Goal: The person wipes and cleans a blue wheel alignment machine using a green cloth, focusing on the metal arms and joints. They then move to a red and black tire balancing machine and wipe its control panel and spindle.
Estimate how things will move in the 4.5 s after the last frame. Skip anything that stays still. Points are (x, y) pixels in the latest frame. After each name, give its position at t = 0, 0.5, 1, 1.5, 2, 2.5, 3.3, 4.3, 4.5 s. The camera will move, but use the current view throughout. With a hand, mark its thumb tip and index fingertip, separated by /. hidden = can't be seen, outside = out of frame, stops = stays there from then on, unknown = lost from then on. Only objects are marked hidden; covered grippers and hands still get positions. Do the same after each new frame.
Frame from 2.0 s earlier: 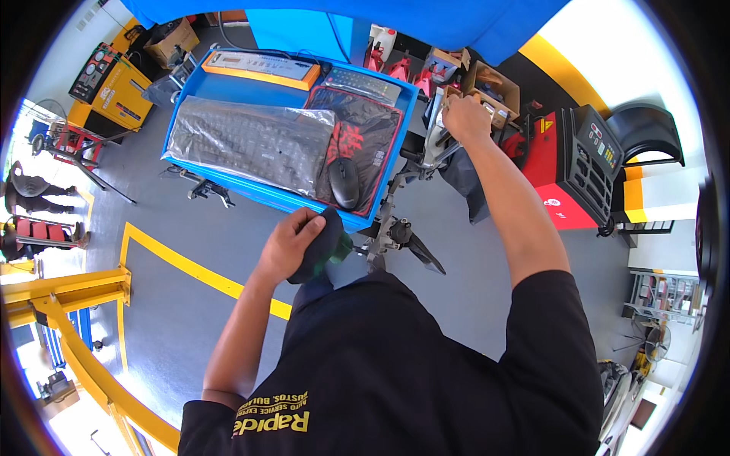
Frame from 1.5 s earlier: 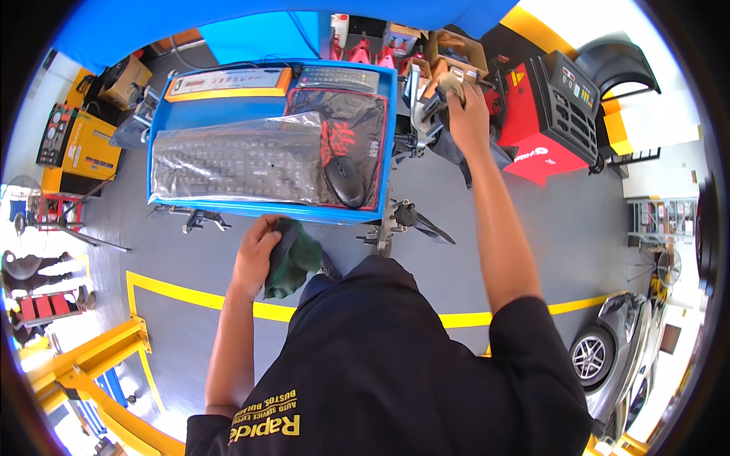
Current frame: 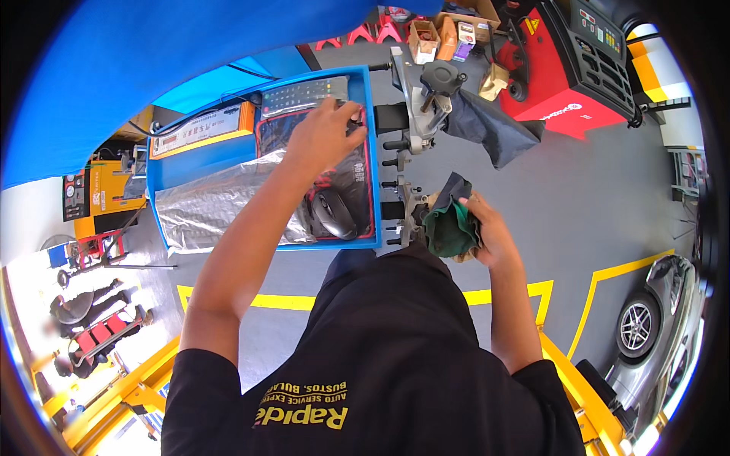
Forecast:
green and dark grey round cloth: (452, 221) (450, 198) (346, 91) (375, 73) (380, 53) (448, 141) (514, 278) (629, 234) (643, 218)
beige and black rag: (431, 205) (457, 248) hidden hidden hidden hidden hidden (654, 224) (646, 209)
plastic-wrapped black and red mouse pad: (325, 169) (332, 169) (307, 180) (311, 175) (320, 174) (327, 169) (310, 144) stops
left hand: (359, 131)/(355, 110) (344, 114)/(341, 108) (265, 178)/(265, 171) (307, 162)/(307, 146) (317, 157)/(322, 137) (341, 149)/(347, 119) (397, 147)/(394, 128) (627, 221)/(623, 226) (644, 209)/(639, 211)
right hand: (464, 195)/(454, 192) (478, 185)/(474, 185) (362, 103)/(362, 83) (362, 106)/(369, 99) (397, 75)/(390, 70) (373, 95)/(378, 89) (535, 286)/(526, 261) (646, 237)/(645, 227) (658, 221)/(651, 211)

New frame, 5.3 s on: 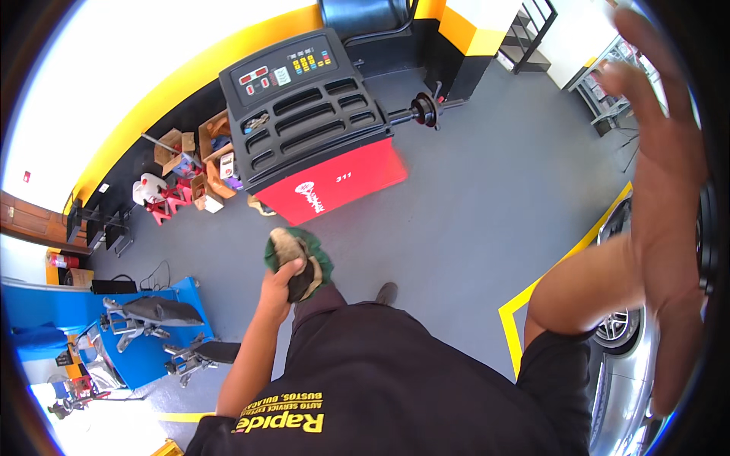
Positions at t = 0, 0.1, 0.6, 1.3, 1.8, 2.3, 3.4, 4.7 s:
green and dark grey round cloth: (310, 258) (298, 257) (250, 201) (276, 174) (338, 156) (368, 138) (359, 146) (364, 149)
beige and black rag: (292, 258) (283, 263) (242, 207) (264, 178) (328, 154) (358, 132) (349, 142) (354, 145)
left hand: (299, 264)/(301, 252) (286, 255)/(287, 246) (244, 201)/(248, 194) (270, 173)/(271, 169) (336, 150)/(329, 151) (368, 129)/(358, 131) (359, 140)/(351, 141) (364, 143)/(353, 144)
right hand: (615, 172)/(609, 88) (595, 108)/(584, 44) outside (503, 13)/outside (432, 303)/(413, 306) (448, 295)/(428, 296) (444, 298)/(425, 299) (451, 286)/(431, 295)

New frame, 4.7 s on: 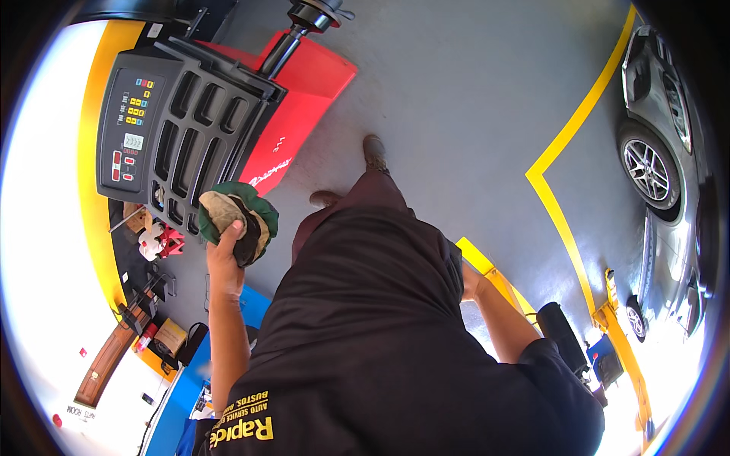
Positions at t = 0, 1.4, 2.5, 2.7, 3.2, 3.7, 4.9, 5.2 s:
green and dark grey round cloth: (246, 212) (205, 269) (222, 264) (222, 266) (218, 257) (233, 243) (244, 241) (242, 240)
beige and black rag: (233, 223) (274, 117) (264, 87) (281, 94) (248, 63) (295, 93) (300, 95) (268, 85)
black pivoting gauge arm: hidden (239, 81) (239, 81) (239, 81) (239, 81) (272, 100) (299, 106) (296, 109)
left hand: (238, 222)/(234, 205) (187, 281)/(195, 260) (200, 276)/(218, 261) (201, 278)/(218, 263) (195, 265)/(218, 253) (209, 249)/(232, 239) (222, 245)/(242, 234) (220, 244)/(241, 234)
right hand: (440, 257)/(422, 269) (272, 80)/(260, 98) (275, 92)/(264, 84) (285, 96)/(277, 88) (247, 74)/(250, 59) (272, 96)/(290, 98) (294, 100)/(300, 86) (273, 97)/(276, 83)

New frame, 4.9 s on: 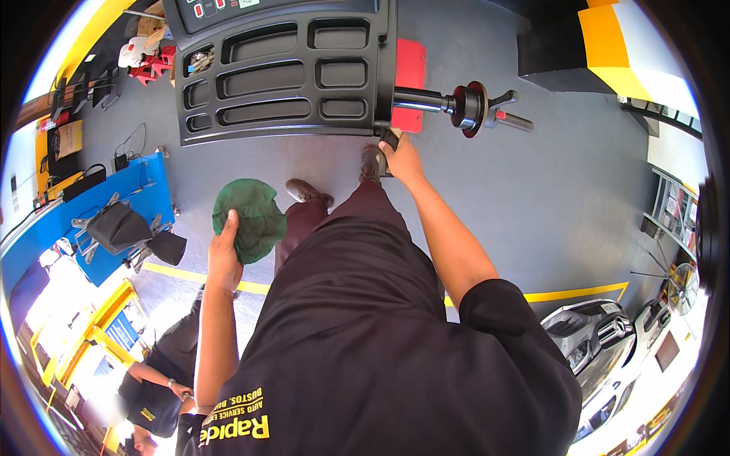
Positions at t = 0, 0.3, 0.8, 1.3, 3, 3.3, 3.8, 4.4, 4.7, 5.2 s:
green and dark grey round cloth: (249, 220) (248, 217) (244, 221) (246, 207) (250, 223) (245, 227) (259, 235) (258, 231) (255, 243) (271, 264)
beige and black rag: (390, 140) (388, 111) (381, 150) (391, 83) (429, 106) (405, 74) (393, 122) (385, 157) (425, 198) (487, 165)
black pivoting gauge arm: (383, 154) (379, 153) (384, 152) (388, 104) stops
left hand: (230, 210)/(247, 205) (230, 207)/(247, 204) (225, 211)/(243, 208) (230, 196)/(243, 194) (235, 216)/(247, 212) (228, 223)/(242, 220) (241, 227)/(256, 226) (239, 225)/(254, 219) (237, 240)/(252, 231) (251, 263)/(266, 252)
right hand: (384, 141)/(397, 133) (380, 124)/(392, 116) (386, 159)/(392, 145) (386, 94)/(390, 81) (435, 97)/(435, 94) (408, 86)/(408, 75) (397, 115)/(401, 114) (393, 150)/(397, 145) (427, 191)/(431, 187) (491, 159)/(495, 158)

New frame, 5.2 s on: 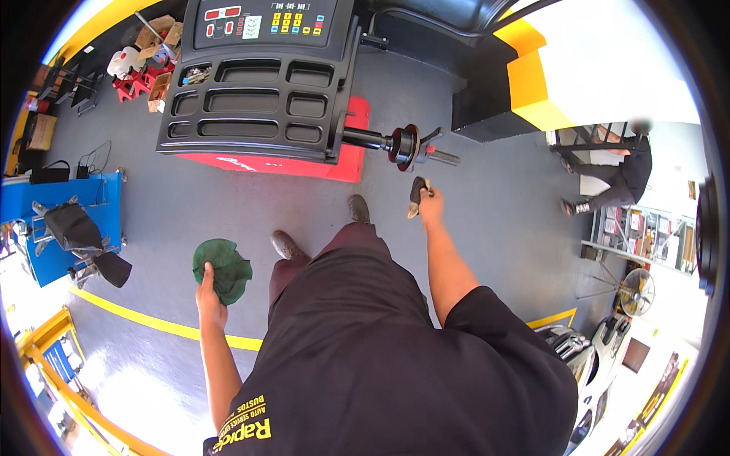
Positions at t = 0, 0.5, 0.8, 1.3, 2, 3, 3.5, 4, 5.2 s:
green and dark grey round cloth: (222, 270) (319, 263) (312, 277) (339, 295) (332, 305) (341, 292) (328, 286) (333, 298) (332, 288)
beige and black rag: (419, 195) (454, 122) (423, 126) (427, 156) (429, 118) (399, 142) (419, 133) (407, 121) (403, 125)
left hand: (205, 263)/(218, 261) (307, 256)/(307, 257) (304, 271)/(304, 271) (328, 293)/(327, 290) (321, 302)/(317, 299) (338, 289)/(349, 297) (324, 281)/(329, 277) (323, 292)/(332, 286) (320, 284)/(319, 288)
right hand: (422, 189)/(425, 188) (455, 116)/(457, 114) (423, 127)/(429, 121) (424, 148)/(431, 148) (426, 112)/(433, 114) (409, 150)/(411, 141) (406, 122)/(408, 119) (406, 121)/(407, 113) (402, 128)/(404, 121)

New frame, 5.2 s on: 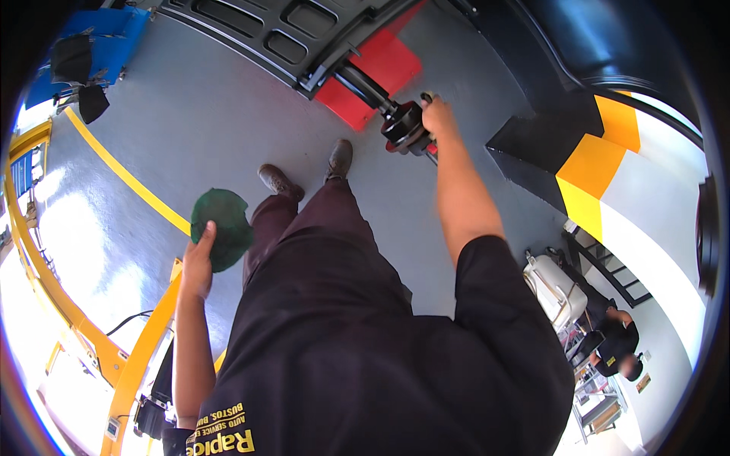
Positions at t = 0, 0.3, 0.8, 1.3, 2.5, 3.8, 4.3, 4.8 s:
green and dark grey round cloth: (221, 229) (214, 227) (211, 228) (289, 172) (362, 145) (400, 107) (405, 103) (396, 99)
beige and black rag: (428, 103) (424, 118) (428, 105) (423, 111) (425, 121) (428, 108) (432, 112) (423, 99)
left hand: (205, 221)/(214, 220) (199, 218)/(209, 217) (195, 221)/(207, 220) (277, 158)/(289, 162) (353, 130)/(362, 136) (401, 131)/(405, 106) (405, 128)/(410, 103) (398, 126)/(409, 105)
right hand: (424, 104)/(433, 99) (413, 124)/(419, 113) (425, 111)/(439, 104) (417, 117)/(438, 108) (422, 124)/(435, 128) (420, 117)/(432, 120) (422, 117)/(432, 125) (415, 113)/(425, 119)

